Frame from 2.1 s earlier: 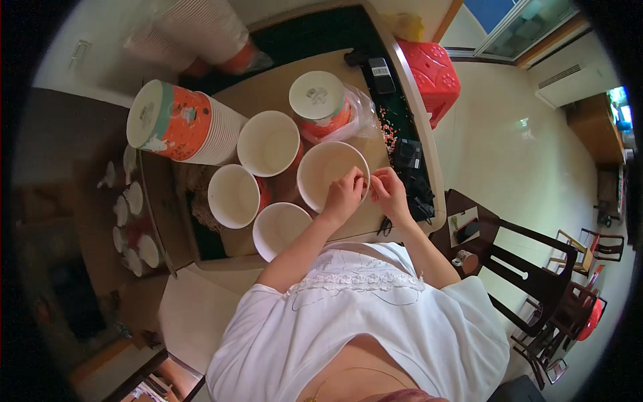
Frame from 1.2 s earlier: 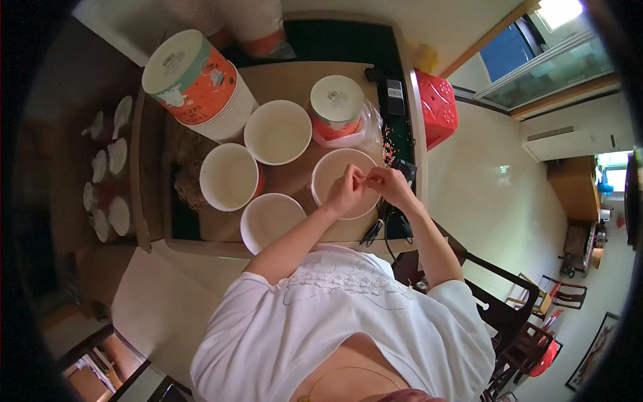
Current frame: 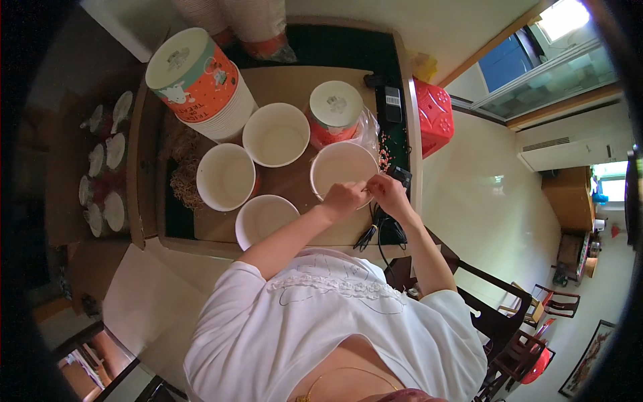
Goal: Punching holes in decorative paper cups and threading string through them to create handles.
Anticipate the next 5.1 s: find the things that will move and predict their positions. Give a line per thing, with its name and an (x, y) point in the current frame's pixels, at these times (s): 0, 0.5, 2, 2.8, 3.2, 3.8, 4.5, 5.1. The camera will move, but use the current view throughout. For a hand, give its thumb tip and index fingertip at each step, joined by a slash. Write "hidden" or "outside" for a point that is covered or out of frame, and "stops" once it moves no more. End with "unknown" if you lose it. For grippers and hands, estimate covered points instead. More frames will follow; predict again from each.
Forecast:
left hand: (367, 197)/(365, 196) (364, 196)/(363, 195) (367, 186)/(368, 188) (358, 182)/(358, 183) (363, 188)/(363, 188) (361, 181)/(358, 187) stops

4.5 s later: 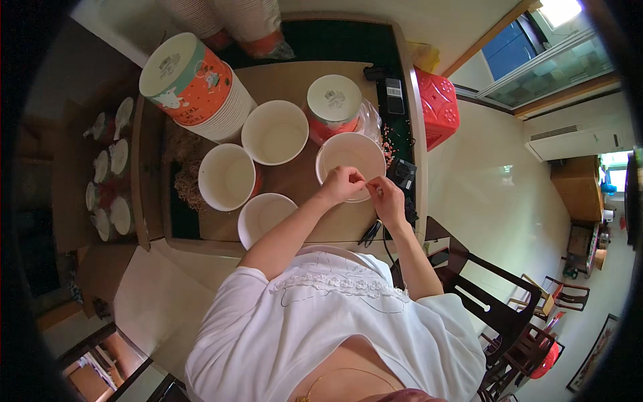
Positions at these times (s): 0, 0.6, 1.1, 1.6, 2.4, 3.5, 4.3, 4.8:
orange patterned paper cup: (351, 166) (350, 166) (349, 166) (351, 165) (346, 196) (350, 211) (343, 80) (333, 94)
left hand: (362, 182)/(361, 182) (362, 177)/(360, 179) (363, 174)/(360, 175) (365, 176)/(361, 176) (360, 194)/(361, 193) (332, 186)/(326, 190) (358, 141)/(351, 104) (353, 156)/(349, 121)
right hand: (371, 186)/(372, 185) (370, 184)/(372, 182) (370, 184)/(371, 183) (373, 181)/(373, 179) (378, 182)/(380, 175) (371, 191)/(370, 199) (375, 71)/(367, 61) (351, 80)/(344, 75)

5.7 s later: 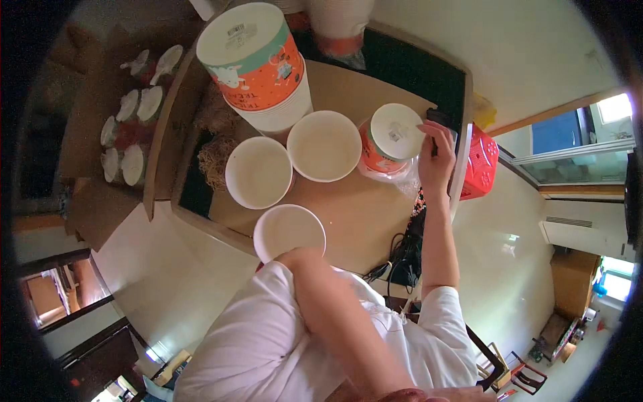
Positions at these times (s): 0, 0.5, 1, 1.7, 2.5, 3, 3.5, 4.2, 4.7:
piece of twine: hidden hidden hidden hidden (202, 182) (356, 258) (367, 261) (370, 232) (375, 228)
left hand: outside outside (202, 268)/(205, 267) (228, 178)/(226, 178) (241, 231)/(242, 227) (281, 278)/(278, 275) (295, 263)/(295, 257) (372, 244)/(376, 238) (352, 235)/(358, 226)
right hand: (430, 141)/(423, 131) (380, 184)/(375, 175) (364, 181)/(363, 172) (382, 204)/(384, 193) (311, 238)/(297, 238) (420, 217)/(412, 226) (433, 228)/(418, 227) (411, 229)/(394, 189) (386, 233)/(386, 235)

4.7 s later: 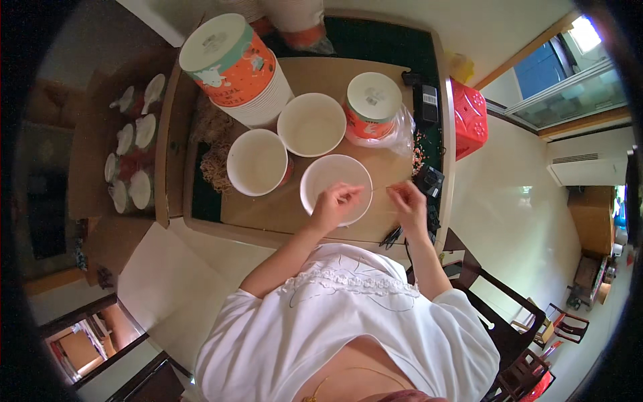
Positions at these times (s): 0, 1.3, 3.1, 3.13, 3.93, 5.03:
orange patterned paper cup: (337, 189) (361, 202) (338, 202) (338, 202) (339, 198) (332, 191)
piece of twine: (378, 188) hidden (367, 199) (367, 200) (374, 188) (373, 187)
left hand: (357, 200)/(361, 190) (345, 215)/(360, 183) (345, 206)/(345, 202) (345, 206)/(346, 202) (346, 208)/(350, 201) (348, 199)/(345, 199)
right hand: (389, 191)/(390, 193) (399, 179)/(392, 182) (367, 204)/(359, 201) (367, 204)/(359, 201) (362, 200)/(359, 201) (356, 201)/(354, 201)

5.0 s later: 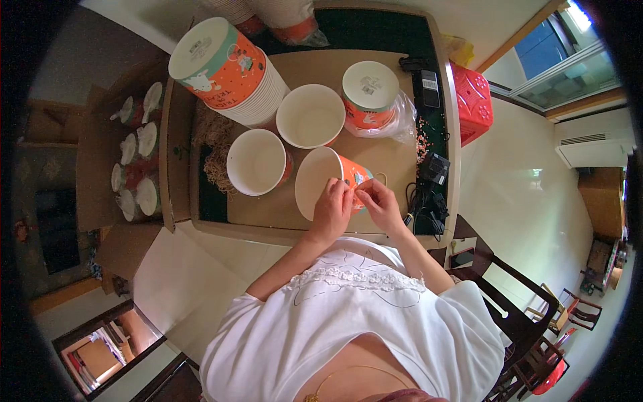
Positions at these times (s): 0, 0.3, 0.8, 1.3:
piece of twine: (376, 178) (375, 177) (368, 188) (369, 181)

